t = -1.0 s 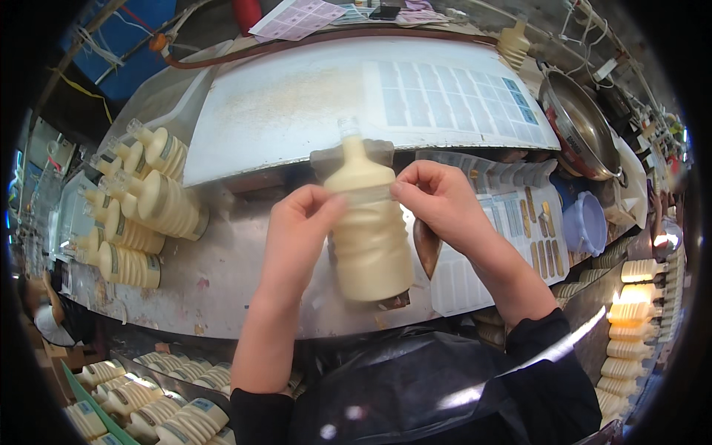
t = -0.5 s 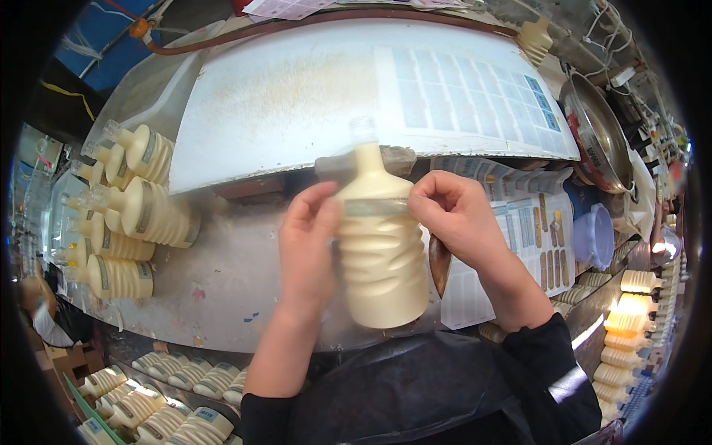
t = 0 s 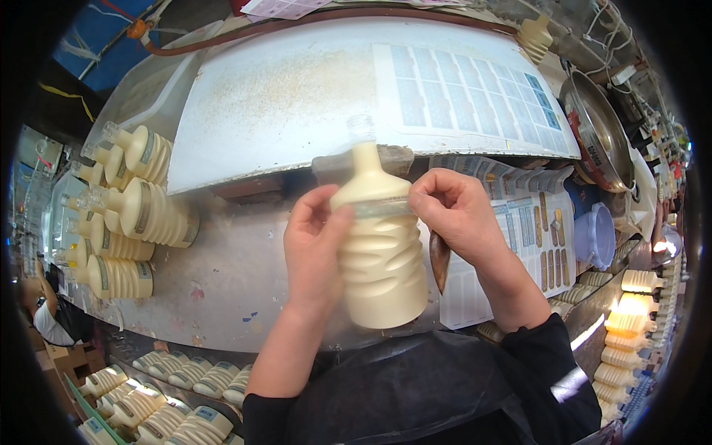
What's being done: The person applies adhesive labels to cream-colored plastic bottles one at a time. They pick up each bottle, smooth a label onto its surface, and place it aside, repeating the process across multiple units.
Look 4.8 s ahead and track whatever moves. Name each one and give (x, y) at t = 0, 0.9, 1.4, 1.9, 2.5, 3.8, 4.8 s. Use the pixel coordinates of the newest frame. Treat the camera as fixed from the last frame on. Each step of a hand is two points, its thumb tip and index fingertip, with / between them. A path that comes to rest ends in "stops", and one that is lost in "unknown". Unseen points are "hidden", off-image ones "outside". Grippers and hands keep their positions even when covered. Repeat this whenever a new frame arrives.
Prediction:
cream ribbed bottle: (378, 245) (377, 243) (375, 245) (372, 245) (378, 245) (394, 241) (369, 244)
gray-green label strip: (378, 208) (373, 209) (368, 209) (369, 210) (371, 209) (395, 203) (361, 208)
left hand: (344, 206)/(334, 188) (341, 204)/(333, 188) (325, 201)/(333, 185) (335, 202)/(337, 186) (335, 201)/(341, 187) (386, 238)/(344, 195) (349, 238)/(343, 197)
right hand: (410, 199)/(412, 206) (403, 196)/(408, 205) (402, 189)/(395, 187) (394, 196)/(382, 183) (395, 197)/(387, 182) (416, 210)/(402, 184) (406, 220)/(396, 178)

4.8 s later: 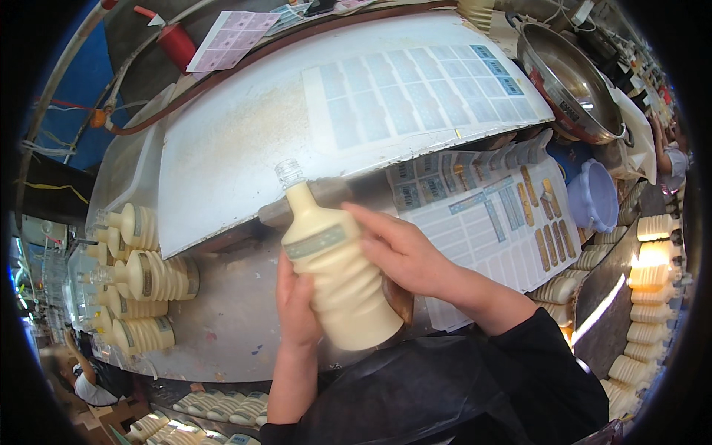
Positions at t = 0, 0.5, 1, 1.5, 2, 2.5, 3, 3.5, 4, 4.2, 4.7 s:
cream ribbed bottle: (334, 271) (338, 270) (341, 268) (343, 268) (343, 269) (344, 269) (349, 279) (347, 279) (348, 267) (346, 267) (347, 282)
gray-green label strip: (317, 241) (322, 239) (327, 237) (329, 235) (324, 239) (327, 236) (331, 235) (334, 234) (338, 233) (333, 234) hidden
flat brown scraper: (400, 298) (400, 298) (400, 298) (384, 266) (299, 205) (327, 192) (255, 218) (254, 220) (345, 189) (343, 185) (255, 214)
left hand: (309, 272)/(304, 232) (283, 244)/(293, 227) (282, 236)/(299, 226) (278, 236)/(299, 225) (298, 237)/(300, 224) (312, 260)/(295, 225) (358, 263)/(299, 227) (356, 259)/(298, 227) (304, 239)/(303, 224) (293, 243)/(295, 225) (278, 243)/(300, 222)
right hand: (362, 243)/(346, 203) (349, 221)/(340, 207) (346, 218)/(342, 205) (362, 206)/(351, 196) (327, 188)/(326, 159) (350, 176)/(348, 147) (307, 216)/(288, 183) (305, 215)/(288, 181) (368, 179)/(361, 153) (368, 176)/(360, 148) (288, 208)/(286, 188)

